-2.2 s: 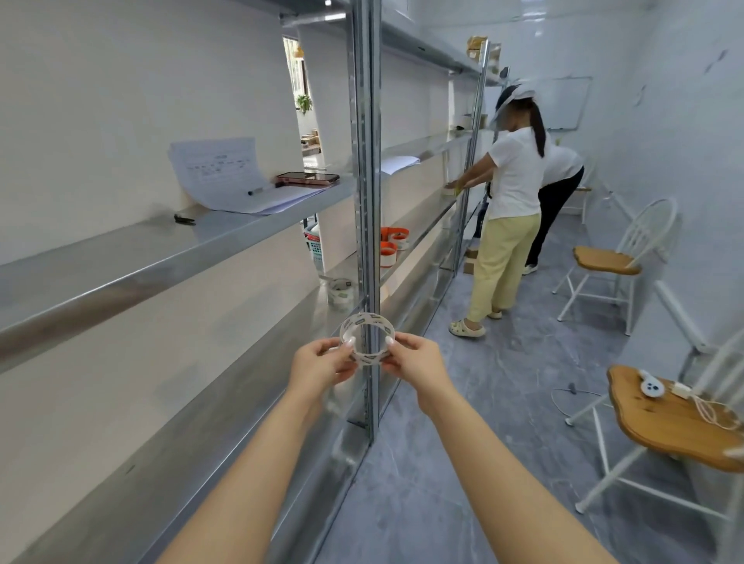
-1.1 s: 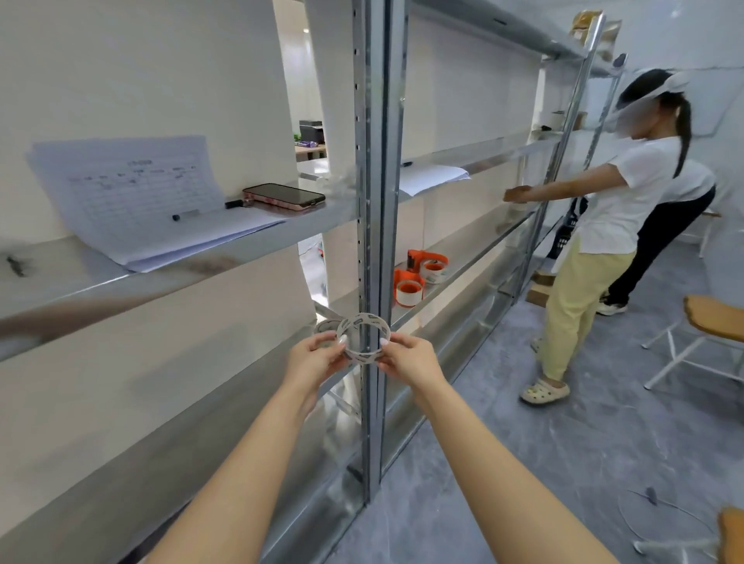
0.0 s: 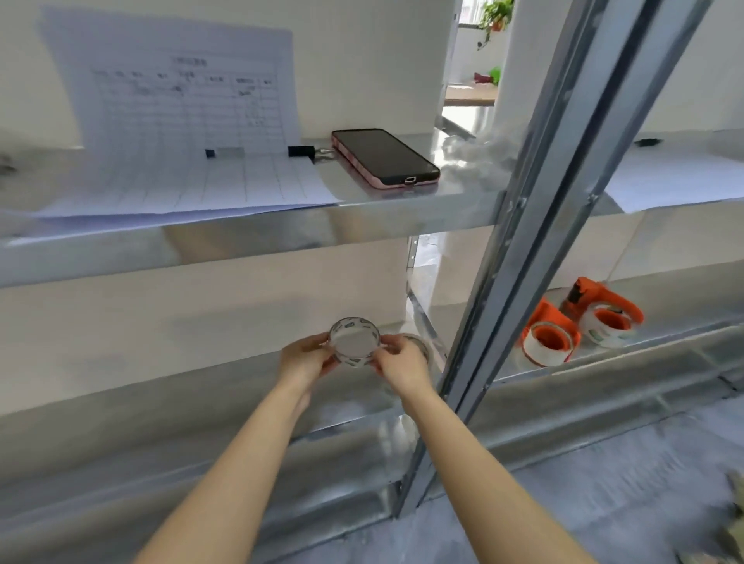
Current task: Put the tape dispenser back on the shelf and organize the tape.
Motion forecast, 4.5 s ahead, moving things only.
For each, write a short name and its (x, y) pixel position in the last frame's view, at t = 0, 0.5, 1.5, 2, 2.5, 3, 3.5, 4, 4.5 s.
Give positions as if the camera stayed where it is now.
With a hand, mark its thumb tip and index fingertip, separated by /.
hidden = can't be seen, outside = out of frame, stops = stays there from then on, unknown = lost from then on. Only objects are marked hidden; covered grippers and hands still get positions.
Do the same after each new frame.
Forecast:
thin empty tape core: (355, 341) (343, 371) (340, 376) (340, 376) (340, 376) (340, 376) (340, 376) hidden hidden
full roll of clear tape: (414, 348) (414, 348) (400, 359) (402, 364) (370, 335) (231, 358) outside outside outside
left hand: (336, 350)/(335, 338) (318, 373)/(328, 377) (371, 335)/(379, 335) (377, 348)/(400, 350) (327, 323)/(358, 321) (164, 374)/(199, 351) outside outside unknown
right hand: (375, 352)/(374, 343) (345, 383)/(364, 356) (406, 349)/(412, 324) (433, 344)/(430, 344) (401, 318)/(379, 318) (265, 324)/(252, 326) outside outside outside

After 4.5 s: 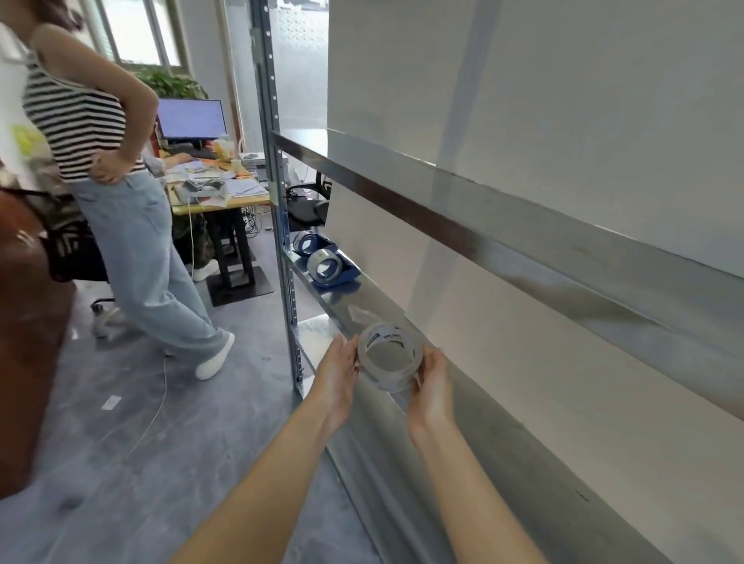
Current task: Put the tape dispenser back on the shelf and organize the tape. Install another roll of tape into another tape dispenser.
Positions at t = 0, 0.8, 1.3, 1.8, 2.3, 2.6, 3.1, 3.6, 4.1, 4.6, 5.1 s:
full roll of clear tape: (389, 356) (317, 268) (316, 249) (329, 255) (347, 269) (348, 266) (344, 284) stops
left hand: (343, 335)/(374, 333) (288, 248)/(316, 253) (298, 228)/(322, 238) (323, 240)/(333, 248) (344, 250)/(353, 264) (348, 248)/(354, 265) (347, 262)/(353, 287) (336, 219)/(348, 233) (303, 213)/(309, 219) (306, 228)/(315, 238) (306, 229)/(311, 235)
right hand: (434, 345)/(401, 339) (345, 261)/(323, 254) (340, 244)/(322, 237) (344, 251)/(333, 247) (358, 266)/(351, 259) (356, 266)/(349, 258) (350, 279)/(349, 276) (354, 249)/(367, 261) (307, 222)/(316, 225) (302, 227)/(308, 232) (300, 222)/(306, 237)

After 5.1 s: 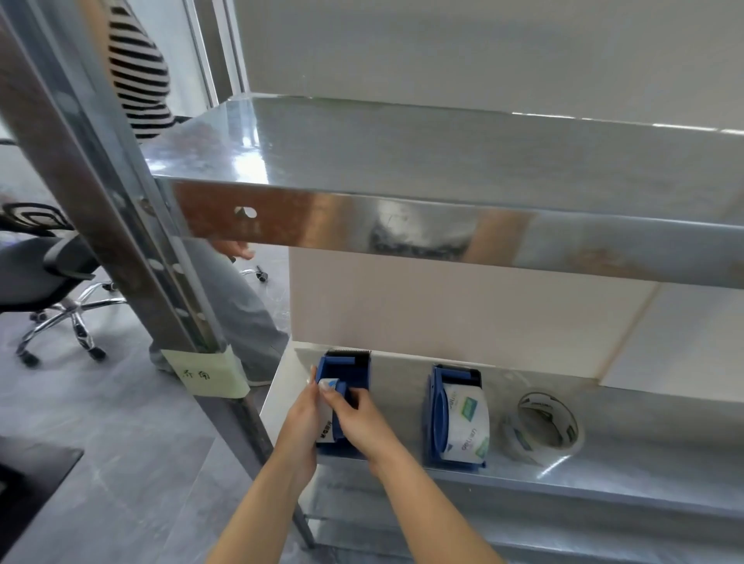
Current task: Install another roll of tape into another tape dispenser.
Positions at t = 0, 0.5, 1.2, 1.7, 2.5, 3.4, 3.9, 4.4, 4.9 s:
full roll of clear tape: (543, 427) (543, 427) (543, 427) (543, 427) (543, 427) (541, 384) (377, 404) (345, 410) (346, 425)
blue tape dispenser: (344, 399) (340, 399) (334, 398) (365, 387) (360, 400) (353, 400) (346, 397) (359, 395) (353, 413)
thin used-up tape core: (329, 408) (353, 406) (397, 379) (576, 363) (607, 423) (614, 432) stops
left hand: (324, 374)/(350, 378) (318, 368)/(337, 376) (303, 361)/(311, 370) (345, 352)/(349, 360) (345, 363)/(352, 365) (320, 361)/(346, 376) (317, 362)/(345, 365) (318, 375)/(341, 362) (362, 423)/(336, 379)
right hand: (322, 377)/(329, 388) (351, 379)/(352, 380) (386, 366)/(396, 346) (552, 357)/(559, 351) (587, 433)/(587, 434) (515, 386)/(553, 344) (349, 424)/(383, 354) (327, 448)/(352, 364) (351, 437)/(349, 387)

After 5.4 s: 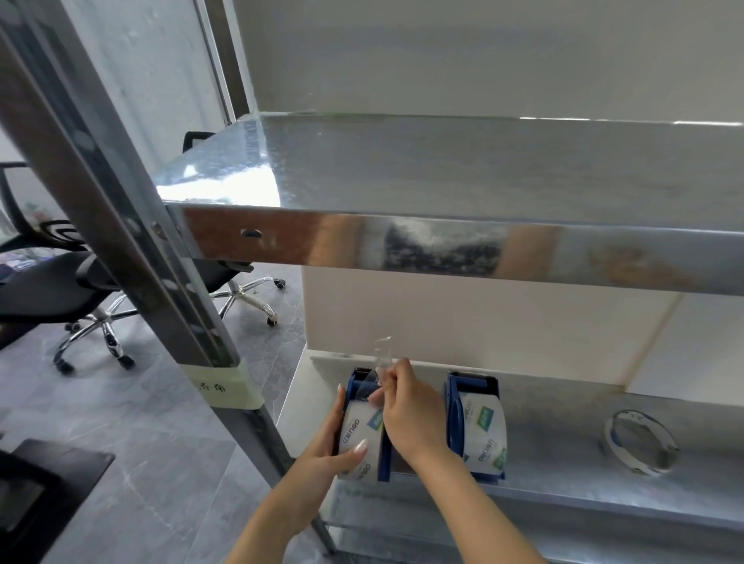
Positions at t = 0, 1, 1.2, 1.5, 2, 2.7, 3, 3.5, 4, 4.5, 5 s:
full roll of clear tape: (362, 438) (371, 416) (373, 416) (377, 414) (377, 412) (376, 417) (376, 419) stops
blue tape dispenser: (366, 424) (376, 420) (380, 412) (385, 400) (385, 398) (387, 401) (387, 403) (390, 405) stops
left hand: (373, 451)/(348, 386) (399, 425)/(371, 398) (394, 438)/(377, 408) (398, 444)/(378, 412) (393, 439)/(380, 412) (393, 446)/(380, 417) (389, 446)/(378, 417) (389, 453)/(379, 416) (387, 454)/(378, 416) stops
right hand: (379, 367)/(380, 378) (366, 345)/(377, 367) (401, 317)/(400, 338) (442, 304)/(430, 322) (472, 353)/(461, 343) (469, 363)/(463, 329) (465, 347)/(458, 327) (480, 362)/(450, 374) (445, 360)/(462, 378) (429, 354)/(436, 370) (452, 361)/(452, 365)

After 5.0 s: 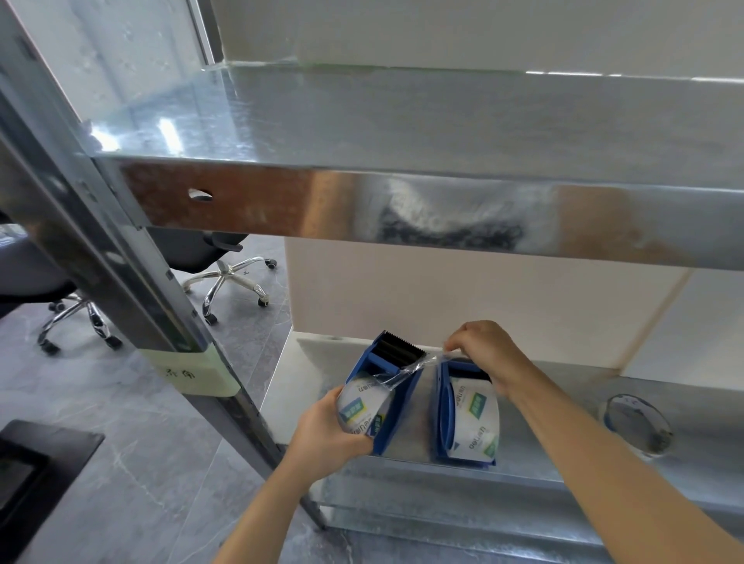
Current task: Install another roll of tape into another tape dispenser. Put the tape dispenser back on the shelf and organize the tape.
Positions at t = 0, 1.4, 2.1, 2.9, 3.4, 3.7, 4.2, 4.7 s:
full roll of clear tape: (364, 410) (337, 391) (339, 394) (353, 394) (356, 403) stops
blue tape dispenser: (379, 393) (356, 370) (351, 387) (359, 388) stops
left hand: (373, 446)/(367, 403) (351, 414)/(340, 379) (361, 378)/(345, 374) (400, 388)/(360, 387) (326, 372)/(337, 381) (338, 349)/(352, 352) (495, 308)/(486, 297) (620, 370)/(612, 381)
right hand: (443, 345)/(443, 349) (385, 331)/(385, 330) (384, 372)/(374, 375) (388, 392)/(372, 401) (402, 379)/(403, 368) (444, 354)/(440, 337) (643, 353)/(621, 337) (743, 424)/(711, 410)

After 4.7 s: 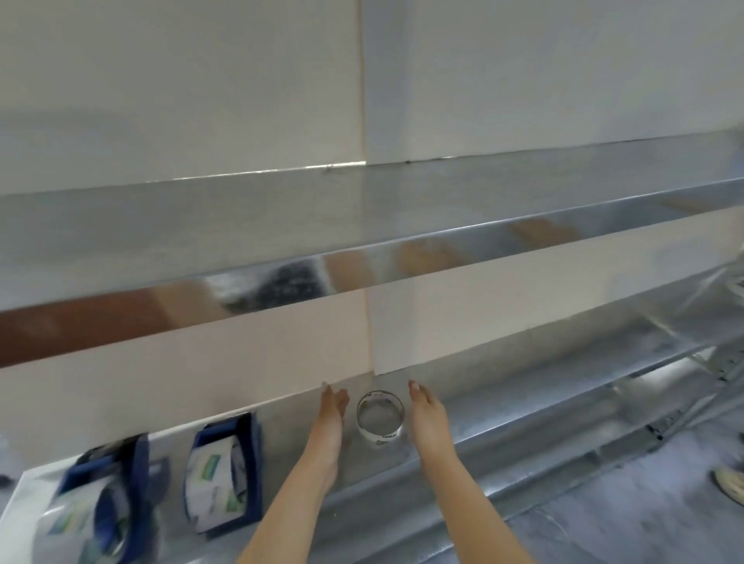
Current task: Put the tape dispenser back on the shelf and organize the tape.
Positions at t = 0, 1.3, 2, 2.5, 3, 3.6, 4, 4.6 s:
thin used-up tape core: (380, 416) (714, 355) outside outside outside outside outside outside
left hand: (326, 382)/(344, 388) (680, 323)/(706, 332) outside outside outside outside outside outside
right hand: (414, 388)/(408, 383) outside outside outside outside outside outside outside

